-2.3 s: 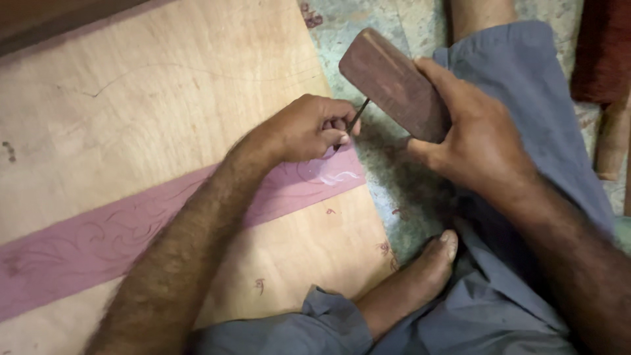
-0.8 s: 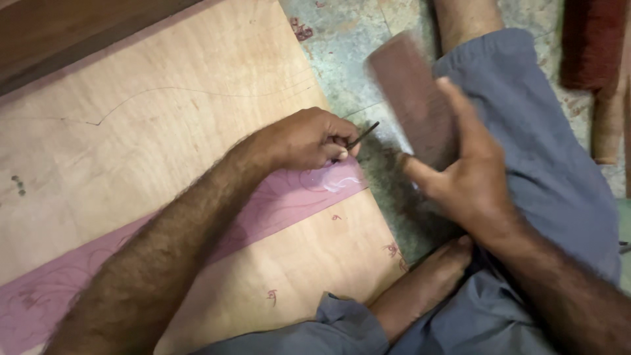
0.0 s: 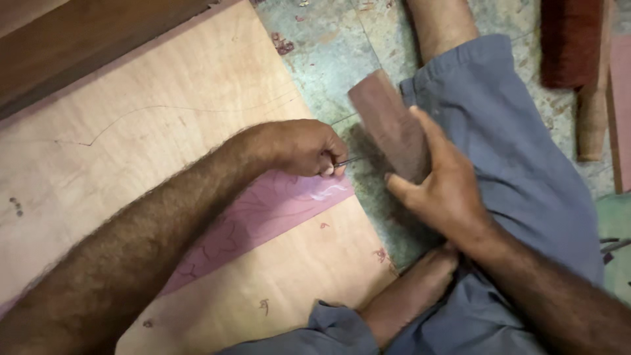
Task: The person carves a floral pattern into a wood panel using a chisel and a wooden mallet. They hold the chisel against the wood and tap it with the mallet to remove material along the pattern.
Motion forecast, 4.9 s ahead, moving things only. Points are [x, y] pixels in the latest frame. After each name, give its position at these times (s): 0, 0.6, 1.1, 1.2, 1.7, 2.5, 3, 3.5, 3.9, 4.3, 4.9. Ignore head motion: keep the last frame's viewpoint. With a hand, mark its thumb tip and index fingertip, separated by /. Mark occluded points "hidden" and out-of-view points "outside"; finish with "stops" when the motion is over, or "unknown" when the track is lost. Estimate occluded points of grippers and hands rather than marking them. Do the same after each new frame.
thin metal chisel: [340, 164] [306, 196] [372, 181] [351, 183] [244, 193] [298, 146] [306, 150] [316, 146] [315, 145] [314, 145] [329, 151]
wooden mallet: [399, 140] [426, 124] [436, 117] [437, 116] [436, 113] [363, 98] [340, 114] [347, 102] [345, 100] [346, 91] [384, 99]
left hand: [326, 170]/[337, 175] [304, 207]/[298, 193] [373, 188]/[365, 183] [379, 201]/[374, 198] [248, 196]/[260, 195] [307, 155]/[305, 143] [313, 159]/[315, 149] [320, 159]/[322, 155] [321, 158]/[324, 155] [320, 156]/[323, 151] [328, 162]/[331, 159]
right hand: [392, 178]/[419, 105] [405, 164]/[433, 101] [412, 152]/[430, 106] [413, 150]/[429, 109] [415, 149]/[431, 107] [382, 132]/[373, 64] [361, 135]/[336, 73] [369, 128]/[350, 66] [365, 134]/[357, 63] [367, 127]/[352, 62] [367, 137]/[371, 60]

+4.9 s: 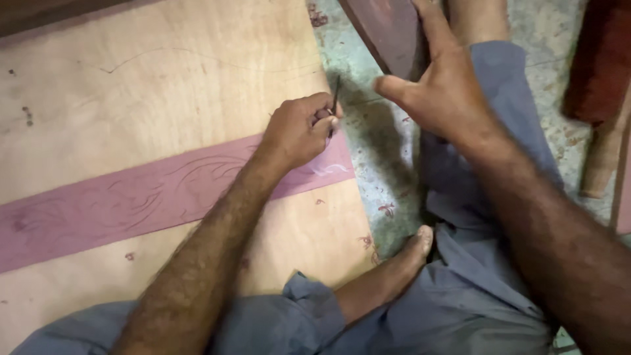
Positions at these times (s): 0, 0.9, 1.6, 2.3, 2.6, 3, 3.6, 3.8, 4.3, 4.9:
thin metal chisel: [334, 108] [341, 104] [347, 109] [344, 118] [345, 110] [344, 113] [347, 130] [349, 133] [321, 104] [330, 105]
wooden mallet: [399, 44] [388, 64] [404, 67] [419, 79] [412, 91] [421, 75] [393, 106] [414, 101] [432, 82] [396, 63]
left hand: [332, 120]/[335, 117] [335, 119]/[342, 120] [337, 125]/[344, 128] [336, 134]/[342, 136] [337, 130]/[344, 133] [336, 126]/[344, 127] [335, 143]/[338, 146] [339, 146]/[342, 148] [322, 122]/[329, 120] [324, 123]/[333, 118]
right hand: [377, 85]/[392, 0] [389, 101]/[406, 25] [391, 116]/[416, 40] [392, 129]/[429, 60] [391, 135]/[432, 66] [398, 126]/[437, 52] [387, 143]/[424, 78] [392, 144]/[433, 81] [394, 118]/[433, 89] [380, 106]/[413, 20]

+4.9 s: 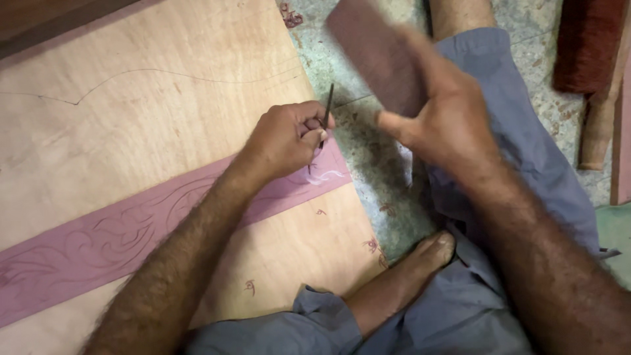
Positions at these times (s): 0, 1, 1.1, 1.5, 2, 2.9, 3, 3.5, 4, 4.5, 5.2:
thin metal chisel: [326, 116] [340, 130] [339, 133] [343, 132] [344, 139] [350, 144] [344, 148] [342, 146] [292, 145] [262, 109] [245, 185]
wooden mallet: [389, 71] [410, 79] [385, 101] [407, 91] [404, 105] [413, 115] [398, 128] [395, 127] [414, 111] [414, 111] [435, 96]
left hand: [322, 135]/[330, 129] [327, 145]/[337, 142] [326, 147]/[336, 145] [326, 145]/[339, 143] [328, 151]/[339, 153] [335, 154]/[342, 157] [335, 154]/[343, 157] [328, 151]/[338, 156] [281, 158]/[291, 156] [270, 123]/[277, 131] [249, 186]/[266, 191]
right hand: [377, 115]/[404, 25] [382, 127]/[419, 53] [385, 135]/[415, 59] [385, 136]/[414, 63] [384, 147]/[417, 74] [391, 159]/[428, 91] [390, 160]/[425, 89] [389, 157]/[426, 89] [391, 147]/[428, 86] [391, 142]/[413, 98] [411, 122]/[427, 83]

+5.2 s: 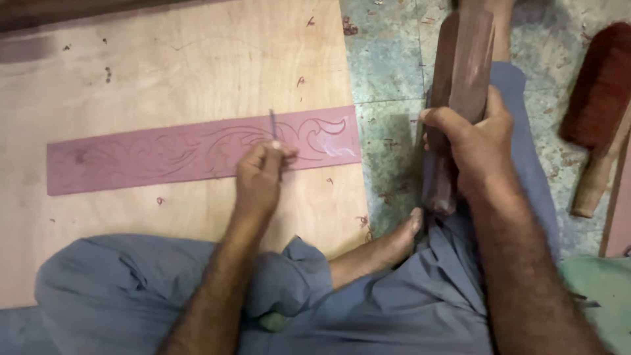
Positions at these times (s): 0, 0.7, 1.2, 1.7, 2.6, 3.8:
thin metal chisel: [275, 143] [315, 116] [323, 118] [246, 80] [339, 132] [310, 119]
wooden mallet: [456, 97] [389, 98] [386, 95] [388, 94] [406, 101] [389, 99]
left hand: [278, 144]/[291, 154] [318, 126]/[323, 115] [324, 130]/[331, 123] [262, 91]/[259, 80] [344, 133]/[350, 136] [315, 128]/[315, 121]
right hand: [429, 114]/[453, 86] [392, 143]/[400, 69] [385, 138]/[396, 70] [385, 137]/[401, 72] [401, 143]/[416, 82] [386, 140]/[403, 77]

